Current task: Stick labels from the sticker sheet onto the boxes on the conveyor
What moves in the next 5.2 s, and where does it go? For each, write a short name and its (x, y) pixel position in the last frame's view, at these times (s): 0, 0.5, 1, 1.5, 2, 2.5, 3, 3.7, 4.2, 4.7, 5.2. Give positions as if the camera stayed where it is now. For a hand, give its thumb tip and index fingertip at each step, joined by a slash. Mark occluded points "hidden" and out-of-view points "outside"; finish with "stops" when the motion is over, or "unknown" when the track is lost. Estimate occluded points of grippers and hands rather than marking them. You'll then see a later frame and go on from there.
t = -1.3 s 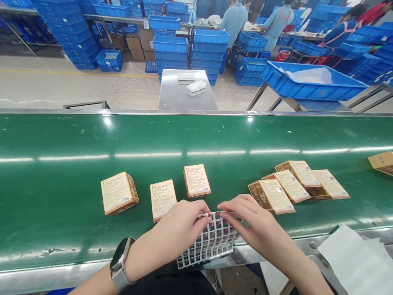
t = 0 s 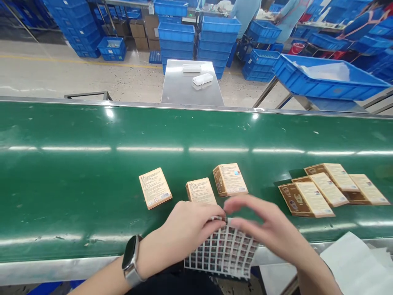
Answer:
holographic sticker sheet: (222, 250) (210, 252) (217, 266) (235, 273) (223, 266) (214, 264) (213, 270) outside outside outside outside
tan and brown box: (201, 192) (201, 192) (227, 198) (244, 202) (244, 202) (244, 202) (244, 202) hidden hidden hidden hidden
tan and brown box: (155, 188) (155, 188) (155, 188) (155, 188) (155, 188) (215, 192) (215, 194) (189, 273) stops
tan and brown box: hidden hidden hidden hidden hidden hidden hidden outside outside outside (117, 232)
left hand: (223, 224)/(223, 226) (209, 218)/(207, 224) (225, 235)/(222, 241) (240, 248)/(236, 246) (213, 231)/(208, 240) (214, 226)/(209, 229) (221, 230)/(213, 232) (130, 283)/(129, 283) outside outside outside
right hand: (234, 206)/(229, 200) (230, 219)/(225, 221) (238, 189)/(236, 190) (258, 190)/(255, 185) (228, 229)/(224, 230) (232, 181)/(228, 179) (233, 182)/(239, 180) unknown

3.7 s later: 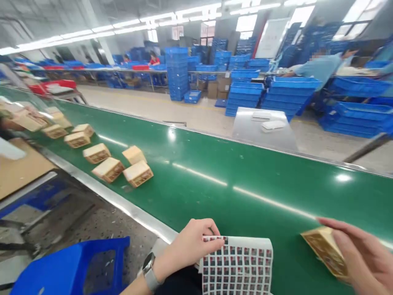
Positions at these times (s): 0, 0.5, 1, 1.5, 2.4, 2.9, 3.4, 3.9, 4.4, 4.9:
holographic sticker sheet: (238, 266) (161, 246) (130, 237) (145, 231) (205, 257) (215, 268) (222, 259) (205, 243) (215, 260) (223, 268)
tan and brown box: (134, 156) (134, 156) (133, 166) (199, 210) (221, 202) (235, 204) (254, 209) stops
tan and brown box: (138, 174) (138, 174) (138, 174) (138, 174) (138, 174) (138, 174) (138, 174) (138, 174) (220, 205) (234, 212)
left hand: (223, 245)/(219, 246) (160, 226)/(162, 230) (120, 226)/(121, 228) (141, 215)/(141, 217) (212, 243)/(208, 244) (233, 256)/(227, 256) (225, 238)/(222, 243) (208, 223)/(213, 233) (219, 239)/(223, 248) (231, 247)/(237, 254)

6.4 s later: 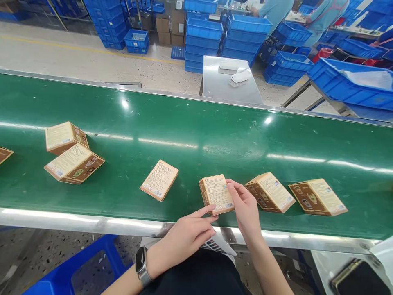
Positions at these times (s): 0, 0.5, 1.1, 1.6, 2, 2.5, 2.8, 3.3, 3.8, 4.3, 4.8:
holographic sticker sheet: (218, 243) (231, 248) (202, 236) (195, 238) (204, 241) (208, 241) (204, 220) (191, 244) (187, 242) (178, 232) (192, 225)
tan and brown box: (217, 194) (232, 195) (343, 210) stops
tan and brown box: (160, 180) (160, 180) (160, 180) (199, 183) (205, 183) (219, 183) (254, 190) stops
tan and brown box: (74, 164) (74, 164) (74, 164) (74, 164) (74, 164) (74, 164) (74, 164) (74, 164) (74, 164) (187, 174) (213, 172)
left hand: (214, 233)/(214, 245) (227, 235)/(228, 244) (203, 220)/(203, 228) (196, 216)/(194, 225) (204, 221)/(201, 231) (211, 220)/(206, 230) (172, 199)/(173, 213) (202, 229)/(203, 223) (191, 214)/(191, 218) (185, 210)/(184, 214) (212, 212)/(208, 214)
right hand: (231, 184)/(225, 184) (242, 181)/(245, 179) (211, 213)/(204, 215) (215, 171)/(211, 171) (218, 178)/(217, 180) (235, 171)/(236, 172) (233, 228)/(227, 204) (202, 227)/(201, 221) (205, 214)/(200, 211) (213, 173)/(211, 170) (223, 170)/(221, 172)

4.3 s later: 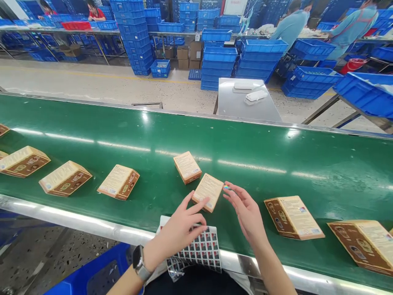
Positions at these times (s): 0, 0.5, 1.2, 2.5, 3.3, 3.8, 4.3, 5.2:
holographic sticker sheet: (196, 248) (210, 243) (204, 238) (217, 260) (239, 262) (218, 255) (219, 254) (240, 254)
tan and brown box: (208, 192) (233, 192) outside stops
tan and brown box: (187, 167) (187, 167) (207, 172) (233, 198) outside stops
tan and brown box: (119, 182) (119, 182) (119, 182) (119, 182) (119, 182) (119, 182) (119, 182) (260, 199)
left hand: (203, 226)/(202, 230) (230, 232)/(226, 234) (202, 214)/(204, 213) (230, 235)/(226, 238) (246, 243)/(238, 246) (216, 232)/(214, 235) (219, 228)/(216, 237) (242, 231)/(238, 237)
right hand: (232, 192)/(229, 187) (241, 189)/(239, 190) (207, 175)/(215, 155) (244, 191)/(242, 191) (263, 200)/(261, 193) (232, 233)/(225, 225) (233, 234)/(225, 232) (277, 211)/(270, 208)

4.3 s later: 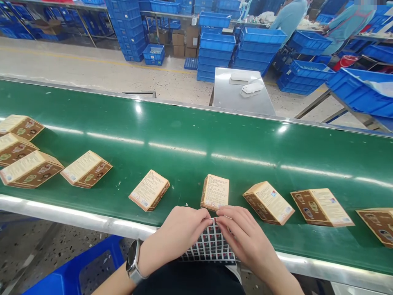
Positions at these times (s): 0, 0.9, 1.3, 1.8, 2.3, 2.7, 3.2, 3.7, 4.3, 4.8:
holographic sticker sheet: (209, 243) (229, 243) (232, 250) (243, 256) (249, 259) (232, 251) (227, 251) (237, 253) (230, 252) (218, 244)
tan and brown box: (215, 193) (248, 192) (259, 192) (279, 194) (363, 217) stops
tan and brown box: (149, 190) (149, 190) (149, 190) (149, 190) (149, 190) (149, 190) (237, 198) (253, 198) (286, 210) (286, 210)
left hand: (210, 219)/(207, 227) (232, 221)/(228, 227) (246, 229)/(240, 230) (267, 240)/(258, 239) (245, 239)/(240, 238) (229, 233)/(225, 236) (227, 237)/(225, 240) (241, 241)/(236, 242) (221, 225)/(221, 231) (207, 225)/(208, 230)
right hand: (224, 225)/(215, 223) (266, 202)/(260, 199) (268, 191)/(263, 191) (289, 190)/(291, 190) (262, 235)/(252, 223) (256, 223)/(252, 223) (250, 191)/(246, 193) (262, 189)/(268, 189) (239, 229)/(231, 214) (235, 203)/(231, 200)

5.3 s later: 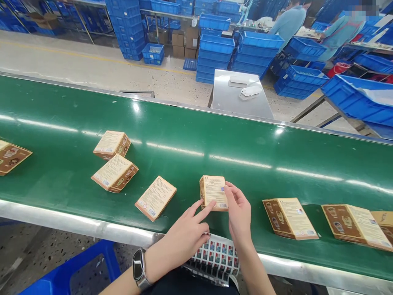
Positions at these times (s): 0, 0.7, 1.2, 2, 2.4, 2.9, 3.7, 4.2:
holographic sticker sheet: (212, 258) (228, 260) (223, 267) (220, 265) (220, 266) (232, 266) (212, 251) (224, 250)
tan and brown box: (214, 193) (234, 195) (286, 208) stops
tan and brown box: (155, 197) (155, 197) (155, 197) (155, 197) (230, 199) (244, 199) (287, 209) (287, 209)
left hand: (206, 234)/(204, 240) (226, 239)/(220, 242) (213, 244)/(210, 249) (207, 246)/(206, 252) (222, 241)/(218, 245) (236, 241)/(232, 247) (201, 226)/(198, 236) (212, 219)/(211, 228)
right hand: (227, 186)/(224, 188) (246, 184)/(249, 183) (227, 241)/(221, 234) (245, 217)/(242, 207) (246, 191)/(241, 191) (252, 192)/(258, 191) (229, 207)/(223, 186) (242, 212)/(238, 211)

